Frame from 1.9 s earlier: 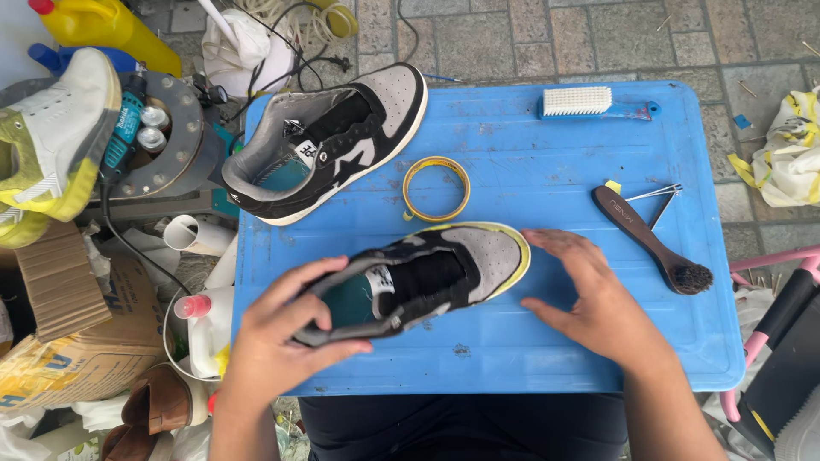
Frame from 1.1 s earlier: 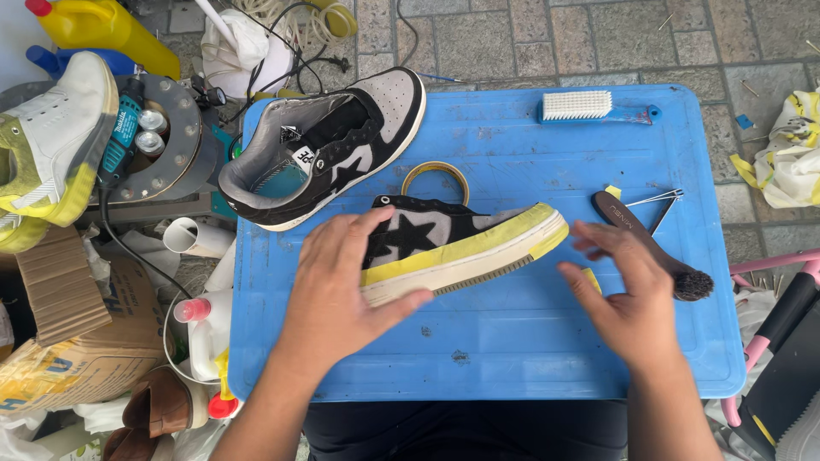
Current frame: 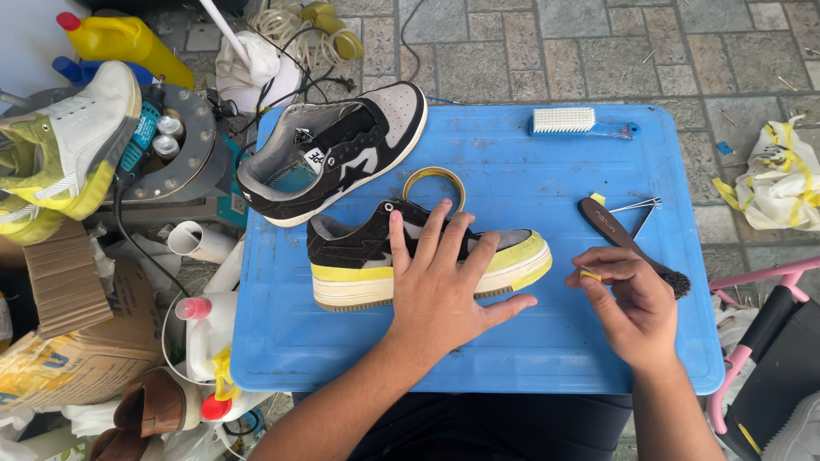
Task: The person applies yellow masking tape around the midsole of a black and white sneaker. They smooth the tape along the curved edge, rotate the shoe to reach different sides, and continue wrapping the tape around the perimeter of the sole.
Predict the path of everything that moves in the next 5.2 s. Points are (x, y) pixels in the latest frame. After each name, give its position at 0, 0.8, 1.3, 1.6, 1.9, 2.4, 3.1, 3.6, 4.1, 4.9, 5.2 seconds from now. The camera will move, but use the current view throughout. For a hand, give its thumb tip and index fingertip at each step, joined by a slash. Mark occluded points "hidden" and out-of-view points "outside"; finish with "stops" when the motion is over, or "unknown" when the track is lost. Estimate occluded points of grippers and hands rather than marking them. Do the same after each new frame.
small blade with yellow tape grip: (589, 274) (562, 282) (528, 308) (525, 307) (526, 305) (525, 305) (525, 305) (520, 302) (551, 300) (543, 288) (534, 289)
left hand: (536, 305)/(491, 237) (513, 311)/(502, 242) (520, 311)/(504, 251) (521, 310)/(505, 252) (522, 312)/(507, 252) (522, 310)/(507, 253) (522, 309)/(506, 254) (518, 309)/(502, 251) (520, 309)/(508, 252) (500, 285)/(503, 231) (507, 279)/(502, 228)
right hand: (584, 280)/(588, 274) (565, 288)/(567, 279) (530, 315)/(539, 301) (528, 313)/(538, 299) (528, 313)/(539, 301) (535, 317)/(538, 301) (537, 318)/(535, 296) (534, 315)/(530, 293) (553, 307)/(561, 297) (551, 283)/(559, 276) (536, 286)/(538, 268)

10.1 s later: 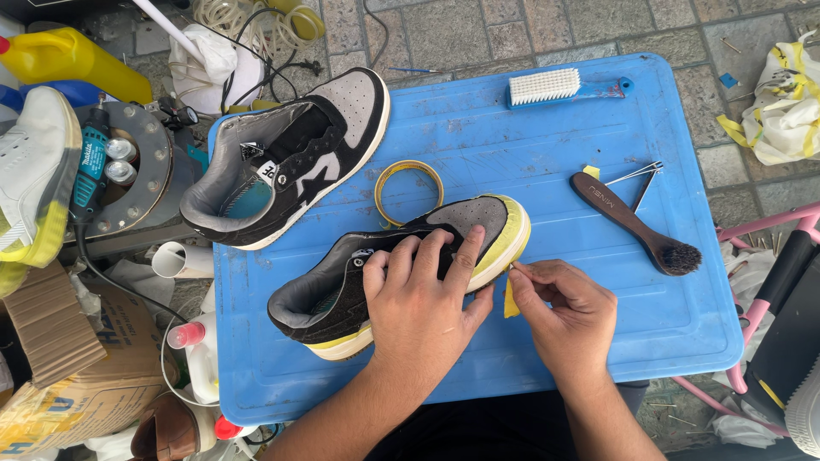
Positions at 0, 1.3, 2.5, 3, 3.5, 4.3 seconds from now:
right hand: (515, 275)/(518, 271) (517, 280)/(517, 282) (516, 282)/(516, 286) (515, 282)/(516, 288) (513, 284)/(515, 292) (510, 287)/(512, 297)

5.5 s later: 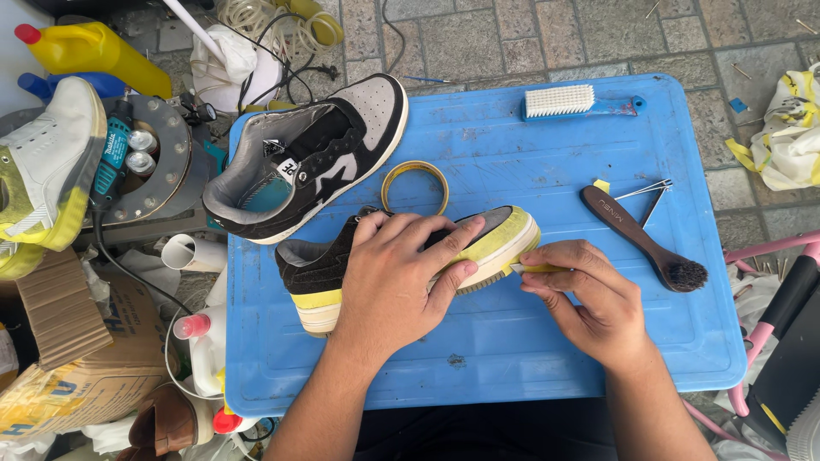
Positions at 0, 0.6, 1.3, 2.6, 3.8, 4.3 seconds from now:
small blade with yellow tape grip: (536, 268) (536, 267) (543, 265) (581, 250) (537, 308) (538, 306)
right hand: (524, 282)/(534, 281) (519, 282)/(528, 282) (526, 280)/(510, 264) (585, 255)/(576, 239) (517, 311)/(527, 259) (522, 306)/(534, 253)

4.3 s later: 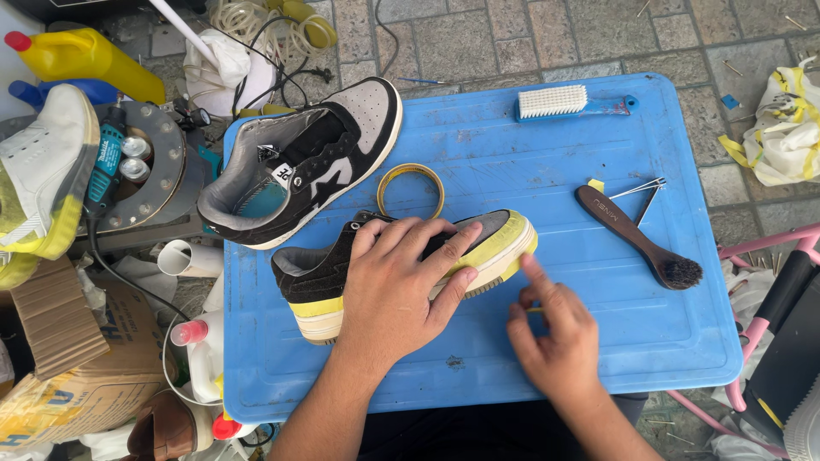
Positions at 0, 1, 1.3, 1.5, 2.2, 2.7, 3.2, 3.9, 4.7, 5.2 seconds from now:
black and grey sneaker with yellow-taped sole: (404, 271) (408, 289) (413, 291) (413, 293) (420, 308) (423, 291) (424, 298) (427, 280) stops
small blade with yellow tape grip: (534, 309) (574, 281) (585, 295) (580, 296) (584, 278) (580, 274) (568, 286) (576, 265) (577, 250) (578, 241)
left hand: (472, 271)/(476, 227) (484, 304)/(482, 261) (491, 310)/(487, 268) (490, 313)/(489, 271) (391, 358)/(415, 312) (368, 319)/(381, 294) (371, 346)/(389, 323) (438, 262)/(428, 242) (436, 264)/(426, 244) (468, 303)/(430, 239)
right hand: (518, 308)/(529, 256) (577, 292)/(580, 283) (578, 294)/(581, 287) (563, 299)/(562, 285) (561, 271)/(558, 262) (544, 273)/(548, 237) (530, 296)/(538, 259) (547, 267)/(535, 246) (536, 263)/(531, 254) (575, 251)/(570, 240)

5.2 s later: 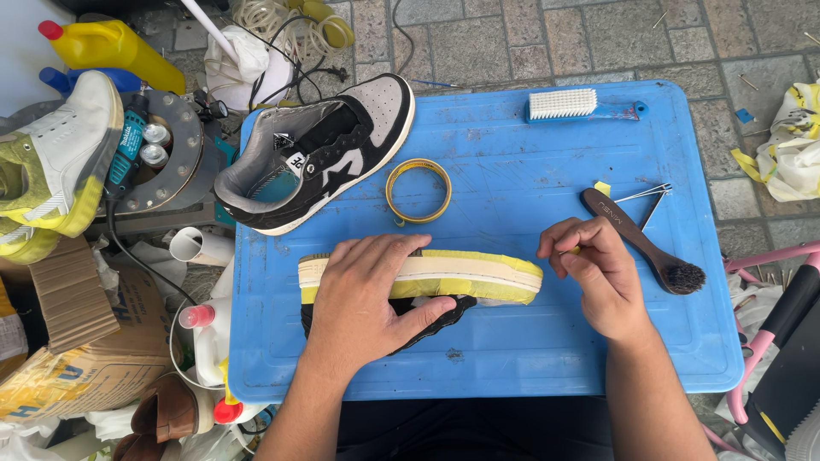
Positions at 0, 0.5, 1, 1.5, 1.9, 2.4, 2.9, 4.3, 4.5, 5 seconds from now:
black and grey sneaker with yellow-taped sole: (418, 287) (412, 308) (401, 299) (400, 289) stops
small blade with yellow tape grip: (574, 250) (568, 250) (551, 256) (534, 262) (520, 267) (512, 275) (532, 261) (551, 264) (555, 262) (557, 268)
left hand: (455, 307)/(420, 240) (441, 342)/(414, 269) (434, 335)/(409, 262) (434, 319)/(407, 251) (437, 320)/(406, 253) (439, 325)/(409, 257) (435, 319)/(406, 253) (433, 310)/(405, 239) (387, 348)/(378, 258) (329, 300)/(323, 258)
right hand: (571, 260)/(565, 248) (543, 270)/(544, 262) (539, 272)/(539, 262) (531, 271)/(529, 261) (523, 269)/(524, 259) (519, 282)/(515, 277) (513, 276)/(510, 270) (554, 267)/(562, 259) (561, 265)/(565, 257) (572, 267)/(573, 259)

